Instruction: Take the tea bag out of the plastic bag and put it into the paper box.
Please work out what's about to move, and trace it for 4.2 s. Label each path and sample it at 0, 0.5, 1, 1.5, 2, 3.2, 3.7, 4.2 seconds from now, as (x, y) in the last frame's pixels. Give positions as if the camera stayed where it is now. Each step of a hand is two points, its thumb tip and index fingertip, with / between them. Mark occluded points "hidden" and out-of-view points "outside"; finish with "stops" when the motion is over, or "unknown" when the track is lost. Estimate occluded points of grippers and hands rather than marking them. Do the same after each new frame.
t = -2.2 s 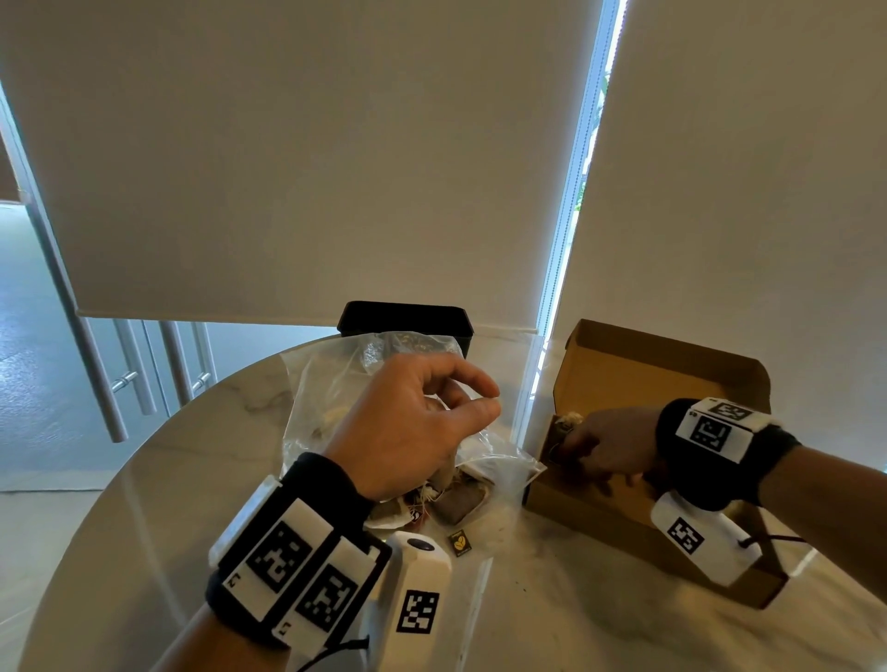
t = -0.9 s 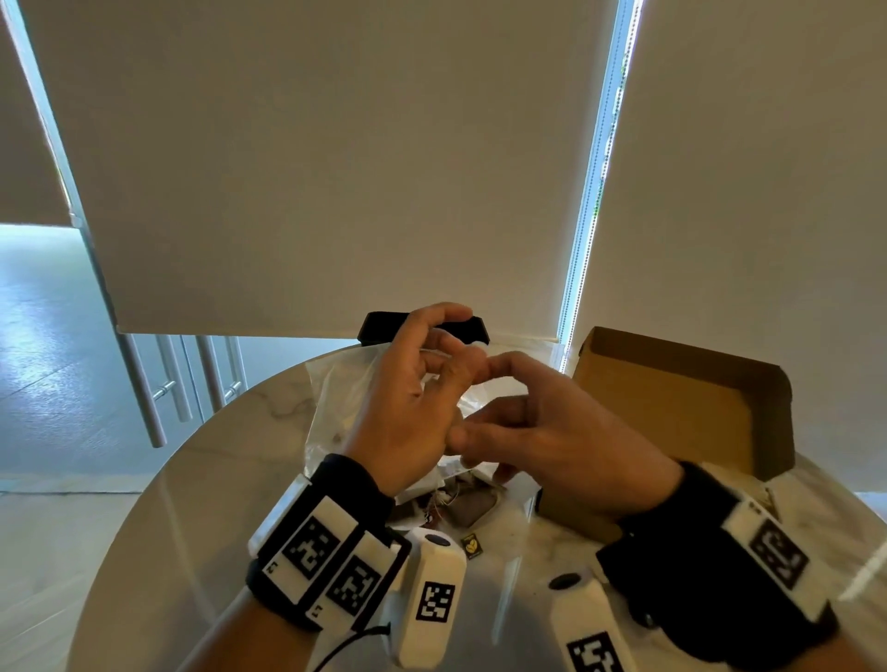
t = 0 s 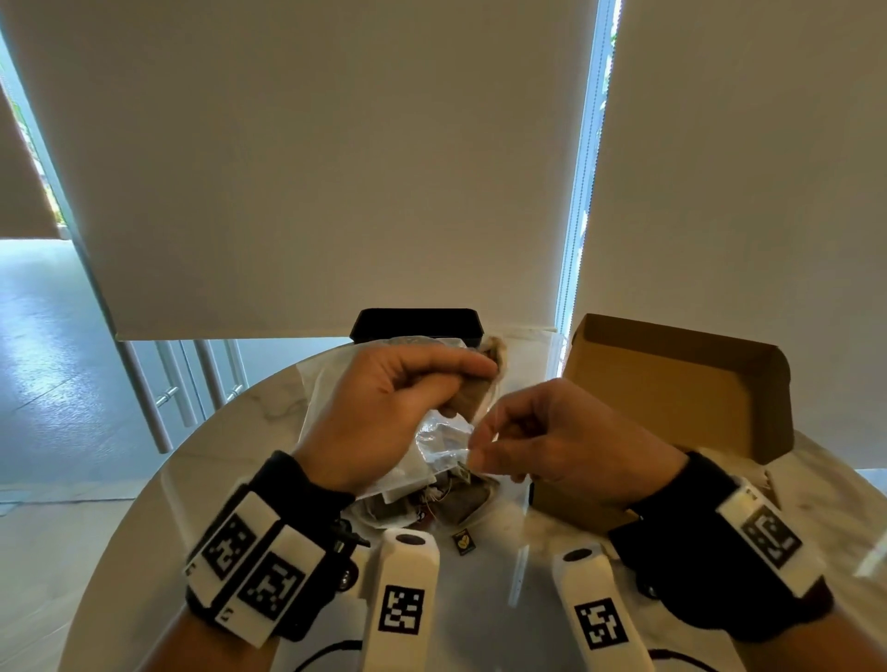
small brown tea bag: (475, 385) (442, 366) (493, 387) (571, 436) (565, 444) (564, 444) (567, 443) hidden
left hand: (456, 375)/(496, 368) (430, 365)/(452, 345) (476, 391)/(463, 368) (473, 389)/(466, 378) (474, 391)/(472, 385) (438, 386)/(436, 379) (459, 419)/(457, 415) (406, 504)/(414, 502)
right hand: (464, 455)/(462, 449) (528, 396)/(520, 377) (507, 361)/(506, 347) (579, 416)/(568, 419) (570, 427)/(562, 423) (557, 410)/(555, 407) (583, 409)/(550, 373) (496, 477)/(466, 464)

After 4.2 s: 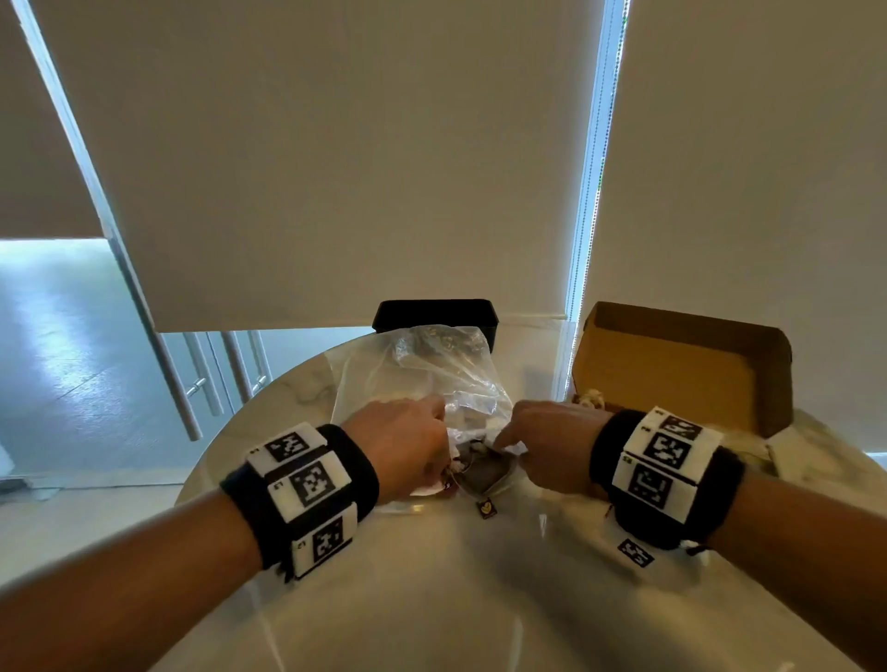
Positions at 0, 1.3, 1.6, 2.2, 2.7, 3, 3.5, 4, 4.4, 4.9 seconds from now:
bunch of tangled tea bags: hidden hidden (442, 450) (447, 391) (451, 353) (451, 361) (411, 375) (389, 396) (388, 382) (386, 383)
clear plastic bag: (423, 388) (430, 390) (430, 394) (438, 416) stops
left hand: (435, 473)/(441, 471) (436, 474)/(459, 417) (438, 474)/(443, 445) (465, 407)/(464, 370) (467, 370)/(466, 339) (465, 377)/(465, 351) (423, 394)/(419, 383) (397, 409)/(402, 391) (409, 400)/(409, 379) (391, 390)/(410, 363)
right hand: (516, 450)/(487, 440) (496, 438)/(464, 356) (498, 442)/(469, 360) (505, 437)/(469, 397) (478, 445)/(472, 400) (458, 436)/(457, 423) (488, 393)/(482, 401) (491, 385)/(478, 381) (497, 397)/(484, 391) (493, 396)/(483, 397)

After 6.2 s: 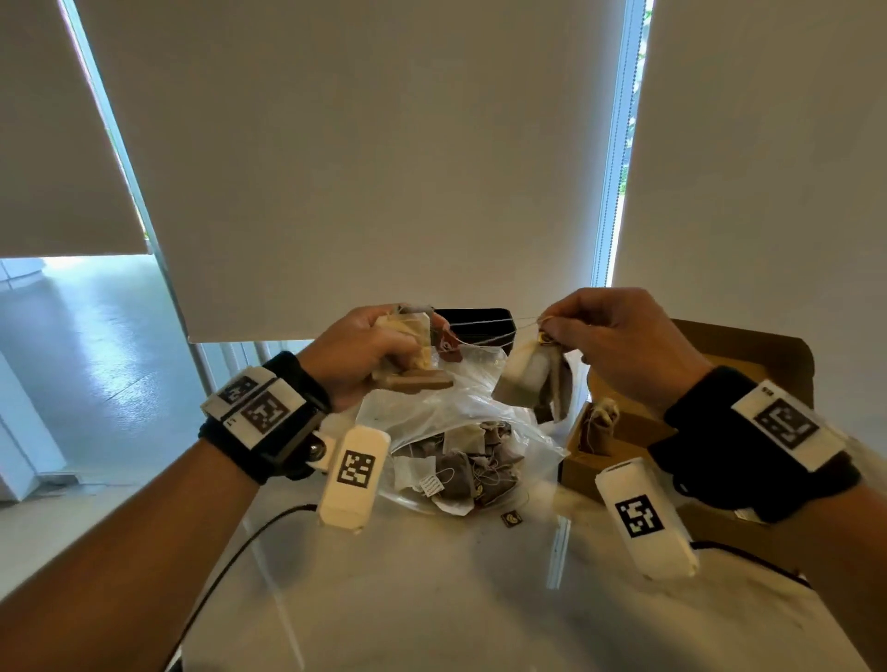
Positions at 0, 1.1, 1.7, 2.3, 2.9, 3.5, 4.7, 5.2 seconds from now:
bunch of tangled tea bags: (412, 351) (540, 402) (511, 384) (504, 397) (475, 390) (512, 402) (483, 394) (488, 401)
small brown tea bag: hidden hidden (555, 390) (610, 347) (704, 286) (636, 356) (531, 331) (534, 339)
left hand: (417, 360)/(448, 330) (563, 392)/(562, 361) (536, 378)/(541, 347) (525, 397)/(533, 353) (492, 390)/(502, 349) (536, 413)/(557, 350) (509, 405)/(531, 346) (518, 412)/(536, 358)
right hand: (546, 316)/(533, 320) (554, 339)/(553, 339) (536, 405)/(545, 370) (595, 331)/(601, 324) (699, 265)/(705, 222) (622, 338)/(622, 329) (621, 348)/(606, 339) (557, 325)/(557, 316)

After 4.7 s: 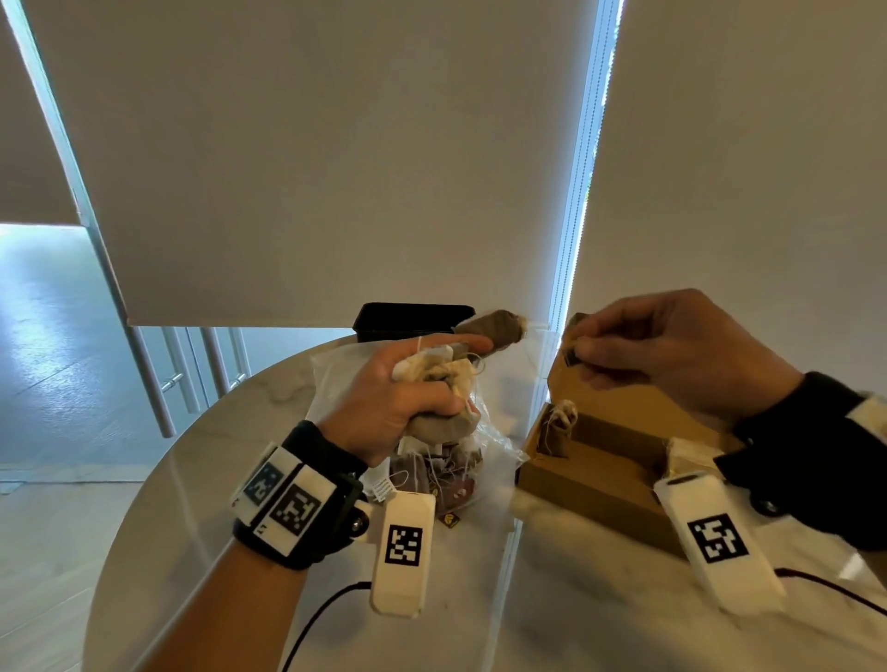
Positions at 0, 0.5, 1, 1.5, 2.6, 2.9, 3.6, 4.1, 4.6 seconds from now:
bunch of tangled tea bags: (439, 395) (445, 402) (411, 392) (414, 398) (424, 393) (451, 398) (454, 411) (469, 426) (444, 413)
small brown tea bag: (492, 330) (495, 338) (549, 430) (546, 440) (533, 435) hidden hidden hidden hidden
white tea bag with red tag: hidden hidden hidden hidden hidden hidden (568, 390) (521, 403) (497, 390)
left hand: (466, 407)/(491, 346) (476, 414)/(497, 358) (434, 397)/(451, 356) (434, 405)/(455, 358) (445, 396)/(460, 353) (478, 399)/(490, 357) (482, 419)/(490, 395) (515, 401)/(514, 395) (489, 390)/(488, 380)
right hand: (583, 351)/(568, 341) (520, 324)/(519, 315) (552, 416)/(548, 413) (543, 426)/(540, 422) (507, 392)/(499, 397) (501, 429)/(484, 400) (560, 416)/(553, 357) (504, 481)/(496, 453) (557, 447)/(541, 425)

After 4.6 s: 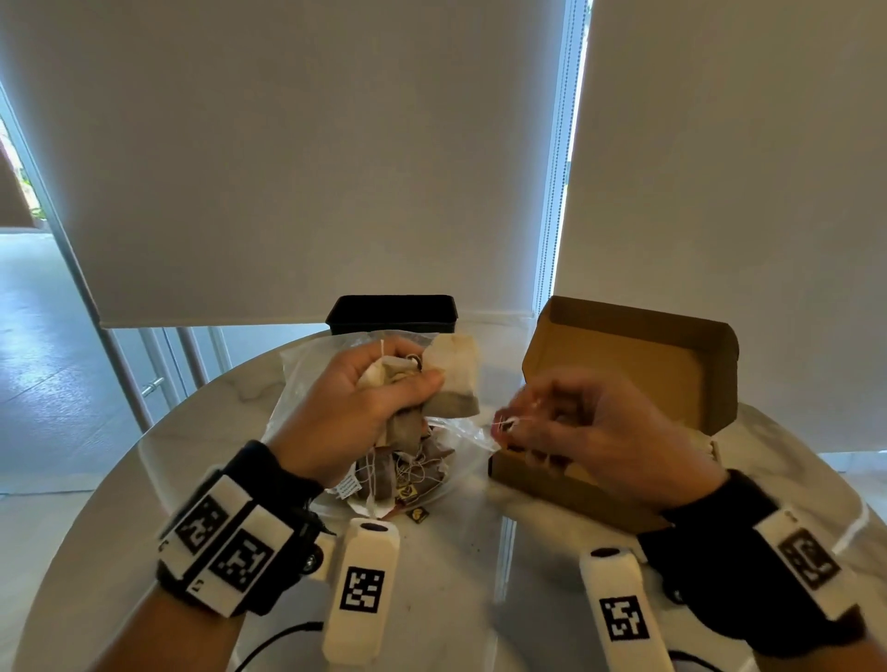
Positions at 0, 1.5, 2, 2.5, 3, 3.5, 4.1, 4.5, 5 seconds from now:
bunch of tangled tea bags: (394, 402) (446, 436) (447, 435) (446, 437) (454, 433) (441, 432) (449, 472) (440, 452) (461, 440)
white tea bag with red tag: (452, 376) (621, 434) (621, 429) (619, 428) hidden hidden hidden hidden hidden
cream tea bag with white tag: hidden hidden hidden hidden hidden (438, 410) (479, 394) (525, 368) (483, 380)
left hand: (440, 375)/(442, 366) (489, 428)/(497, 425) (490, 429)/(499, 424) (494, 434)/(501, 425) (493, 451)/(488, 347) (479, 447)/(502, 375) (484, 465)/(502, 407) (471, 435)/(496, 393) (506, 405)/(510, 397)
right hand: (515, 434)/(502, 412) (627, 414)/(628, 411) (627, 426)/(632, 409) (611, 415)/(621, 398) (482, 407)/(472, 385) (500, 424)/(491, 420) (513, 378)/(502, 385) (564, 351)/(548, 352) (523, 375)/(502, 395)

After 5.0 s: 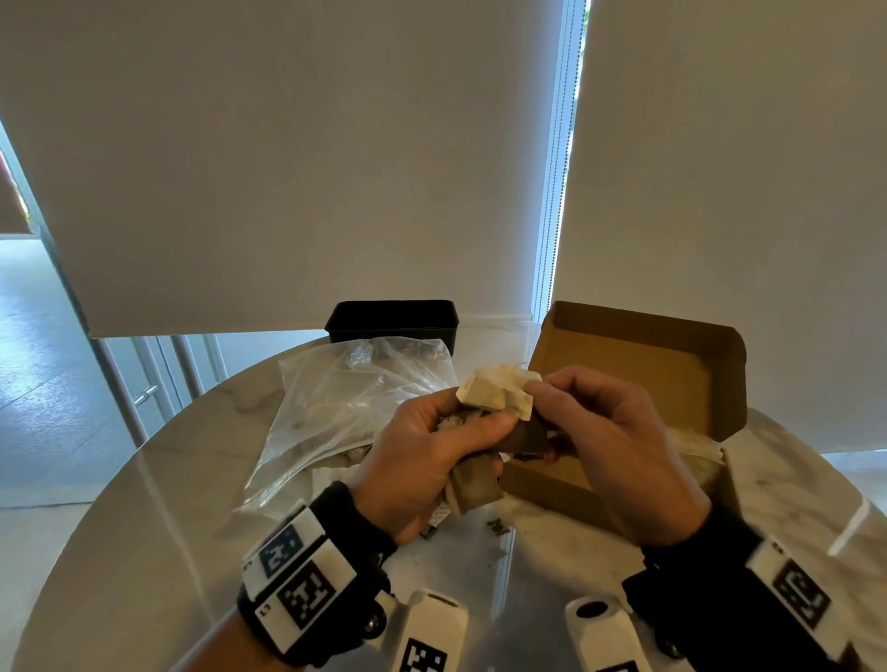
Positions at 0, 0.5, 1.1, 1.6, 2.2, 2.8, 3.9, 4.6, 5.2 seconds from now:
bunch of tangled tea bags: (475, 453) (460, 453) (430, 428) (449, 446) (452, 451) (441, 458) (444, 449) (370, 403) (435, 432)
cream tea bag with white tag: (498, 391) (536, 375) (578, 365) (599, 362) (653, 316) (577, 364) (546, 396) (450, 357) (518, 411)
left hand: (522, 416)/(525, 408) (485, 410)/(497, 359) (434, 392)/(460, 386) (457, 398)/(477, 395) (464, 412)/(480, 409) (460, 397)/(486, 401) (509, 399)/(518, 405) (424, 355)/(433, 360) (502, 420)/(502, 408)
right hand: (539, 386)/(517, 405) (575, 358)/(553, 369) (618, 346)/(596, 352) (641, 338)/(622, 350) (718, 304)/(709, 317) (638, 365)/(609, 371) (504, 435)/(507, 448) (585, 423)/(587, 439) (532, 404)/(532, 391)

